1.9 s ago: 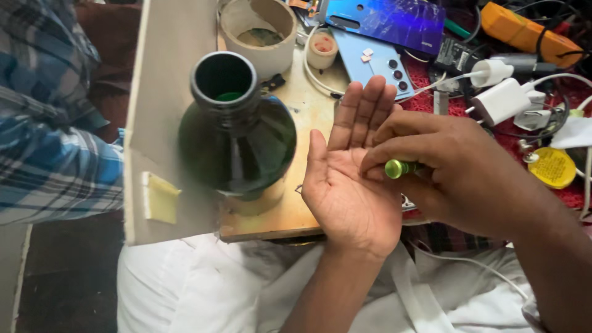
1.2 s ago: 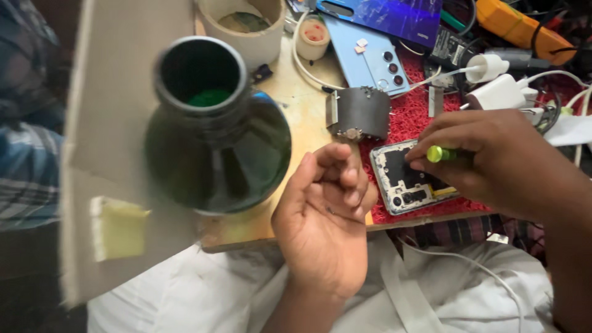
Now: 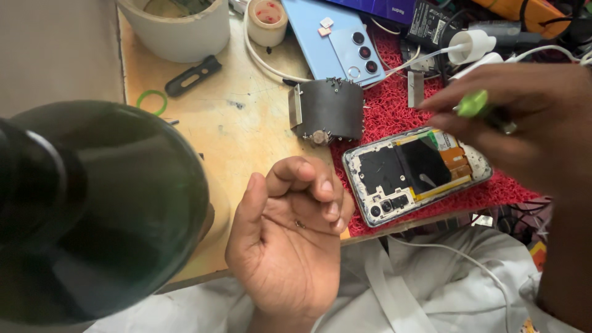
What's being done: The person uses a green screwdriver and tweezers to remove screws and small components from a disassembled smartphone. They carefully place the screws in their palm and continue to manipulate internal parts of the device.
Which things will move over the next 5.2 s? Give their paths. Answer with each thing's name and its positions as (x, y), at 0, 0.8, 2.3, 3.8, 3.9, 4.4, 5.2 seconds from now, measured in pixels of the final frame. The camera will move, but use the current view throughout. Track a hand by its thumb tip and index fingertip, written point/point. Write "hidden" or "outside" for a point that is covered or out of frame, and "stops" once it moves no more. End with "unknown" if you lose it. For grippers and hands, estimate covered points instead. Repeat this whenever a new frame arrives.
green precision screwdriver: (474, 105) (516, 115) (480, 126) (465, 212) (377, 219) (272, 197) (349, 200)
tiny screws: (299, 224) (310, 221) (311, 220) hidden hidden hidden hidden
left hand: (249, 178)/(305, 176) (256, 179)/(311, 183) (260, 179)/(315, 185) (275, 177)/(330, 164) (279, 178)/(341, 155) (222, 165)/(258, 165) (273, 177)/(318, 171)
right hand: (438, 124)/(432, 107) (540, 112)/(536, 102) (506, 115)/(503, 114) (490, 248)/(502, 229) (447, 254)/(464, 236) outside (514, 161)/(525, 146)

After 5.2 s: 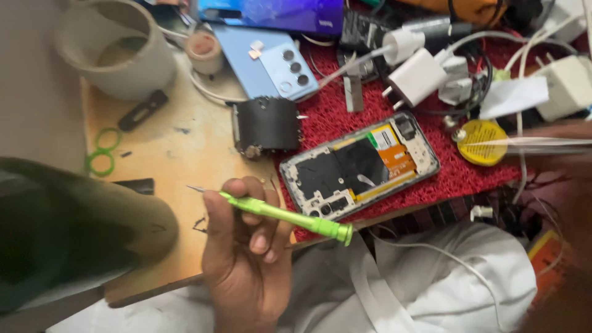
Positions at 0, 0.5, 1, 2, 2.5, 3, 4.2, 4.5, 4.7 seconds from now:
green precision screwdriver: (276, 214) (282, 228) (276, 232) (278, 232) (278, 232) (281, 232) stops
metal tweezers: (541, 143) (405, 137) (418, 135) (412, 125) (407, 124) (402, 122) (391, 127) (388, 131) (387, 126)
left hand: (200, 199)/(240, 190) (207, 208)/(248, 198) (196, 209)/(244, 209) (199, 210)/(247, 206) (201, 210)/(247, 207) (202, 209)/(249, 207) (203, 212)/(249, 212) stops
right hand: (446, 159)/(452, 143) (374, 151)/(381, 138) (378, 152)/(383, 139) (376, 148)/(383, 130) (375, 144)/(383, 128) (375, 144)/(381, 127) (373, 146)/(377, 132) stops

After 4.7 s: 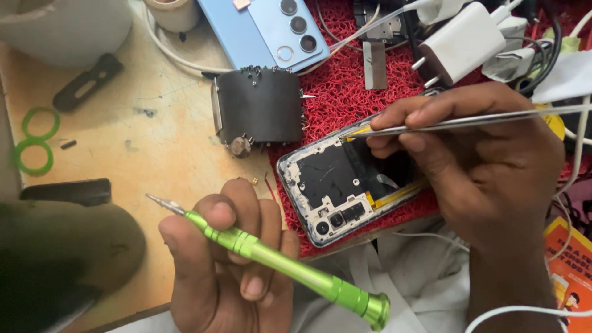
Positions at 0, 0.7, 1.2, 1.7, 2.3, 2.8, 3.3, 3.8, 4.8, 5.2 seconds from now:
green precision screwdriver: (276, 261) (275, 260) (275, 259) (279, 261) (278, 258) (185, 242) (194, 235) (192, 239) (195, 243) (192, 245)
metal tweezers: (470, 121) (460, 129) (455, 128) (450, 127) (449, 125) (434, 148) (429, 145) (425, 139) (428, 150) (424, 152)
left hand: (159, 228)/(227, 227) (163, 230)/(228, 224) (164, 228)/(230, 228) (169, 227)/(232, 221) (167, 229)/(236, 231) (165, 241)/(223, 251) (178, 243)/(224, 252) (227, 235)/(223, 251) (230, 239)/(225, 255) (229, 240)/(224, 257)
right hand: (407, 130)/(423, 118) (403, 133)/(413, 117) (403, 135)/(413, 117) (405, 136)/(416, 118) (404, 135)/(417, 117) (413, 150)/(425, 125) (410, 144)/(418, 124) (415, 138)/(421, 126) (410, 151)/(426, 129) (409, 152)/(422, 131)

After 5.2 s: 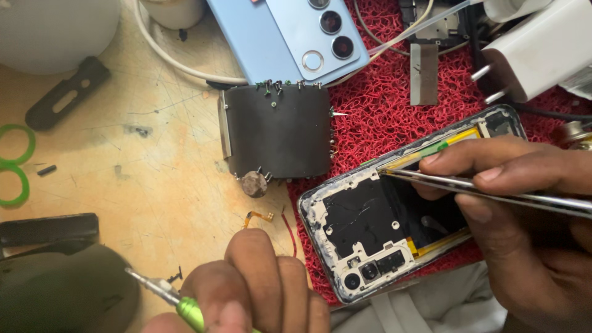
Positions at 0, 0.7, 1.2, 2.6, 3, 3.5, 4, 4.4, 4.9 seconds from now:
green precision screwdriver: (191, 313) (189, 312) (188, 312) outside (287, 296) (343, 264) (419, 300) (354, 278) (329, 290)
metal tweezers: (492, 191) (489, 193) (492, 189) (527, 93) outside outside hidden hidden hidden
left hand: (237, 302)/(231, 327) (190, 306)/(232, 329) (218, 307)/(229, 329) (172, 295)/(229, 294) (139, 327)/(195, 289) (216, 330)/(269, 268) outside/(332, 296) outside/(266, 308) outside
right hand: (468, 187)/(493, 164) (465, 185)/(486, 165) (467, 179)/(489, 172) (394, 132)/(398, 95) outside (464, 306)/(486, 239) unknown

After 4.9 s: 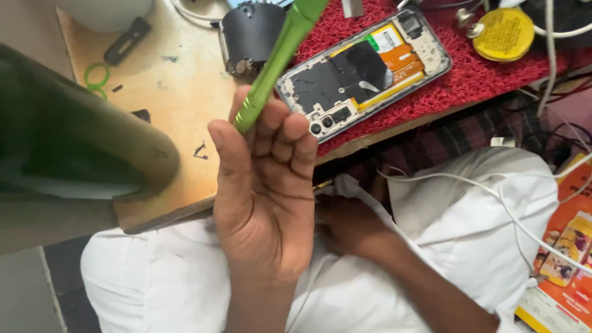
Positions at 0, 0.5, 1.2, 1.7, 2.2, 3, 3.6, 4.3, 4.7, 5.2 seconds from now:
green precision screwdriver: (276, 65) (479, 204) (410, 225) (395, 204) (376, 37) outside outside outside (377, 2) outside
tiny screws: hidden hidden (366, 210) hidden hidden hidden (273, 176) (271, 174) (271, 173) (270, 169)
left hand: (214, 138)/(257, 107) (401, 207)/(434, 198) (272, 162)/(390, 84) (259, 161)/(358, 82) (253, 155)/(304, 146) (251, 155)/(302, 159) (240, 151)/(286, 151) (235, 148)/(284, 143) (231, 148)/(279, 129) (226, 147)/(277, 116)
right hand: (326, 233)/(314, 218) (477, 214)/(474, 199) (406, 243)/(400, 206) (412, 220)/(397, 191) (377, 63)/(377, 41) (382, 25)/(371, 19) outside (358, 16)/outside (355, 22)/outside outside

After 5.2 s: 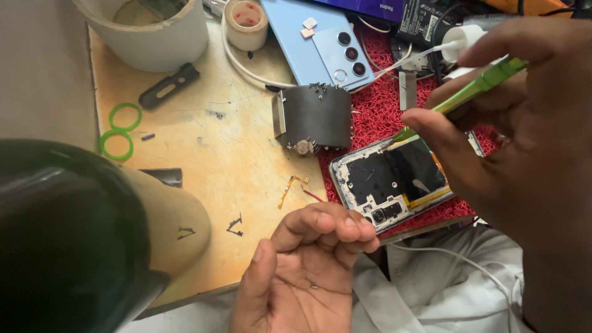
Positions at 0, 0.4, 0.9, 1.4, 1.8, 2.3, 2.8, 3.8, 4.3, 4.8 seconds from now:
green precision screwdriver: (458, 99) (452, 122) (445, 111) (445, 128) (515, 215) (458, 287) (462, 280) (505, 217) (495, 121) (473, 112)
tiny screws: (314, 286) (315, 287) (317, 283) (319, 287) (323, 311) (326, 316) (346, 283) (386, 243) hidden hidden
left hand: (257, 245)/(328, 225) (256, 246)/(327, 223) (254, 243)/(324, 219) (235, 253)/(317, 206) (226, 272)/(314, 192) (230, 267)/(317, 192) (244, 258)/(326, 196) (368, 260)/(383, 244) (381, 277)/(375, 263) (366, 246)/(359, 234)
right hand: (420, 119)/(474, 55) (414, 142)/(467, 95) (402, 141)/(469, 85) (409, 140)/(477, 98) (490, 205)/(479, 192) (422, 294)/(411, 269) (437, 288)/(434, 265) (518, 225)/(494, 204) (457, 131)/(461, 111) (429, 130)/(434, 109)

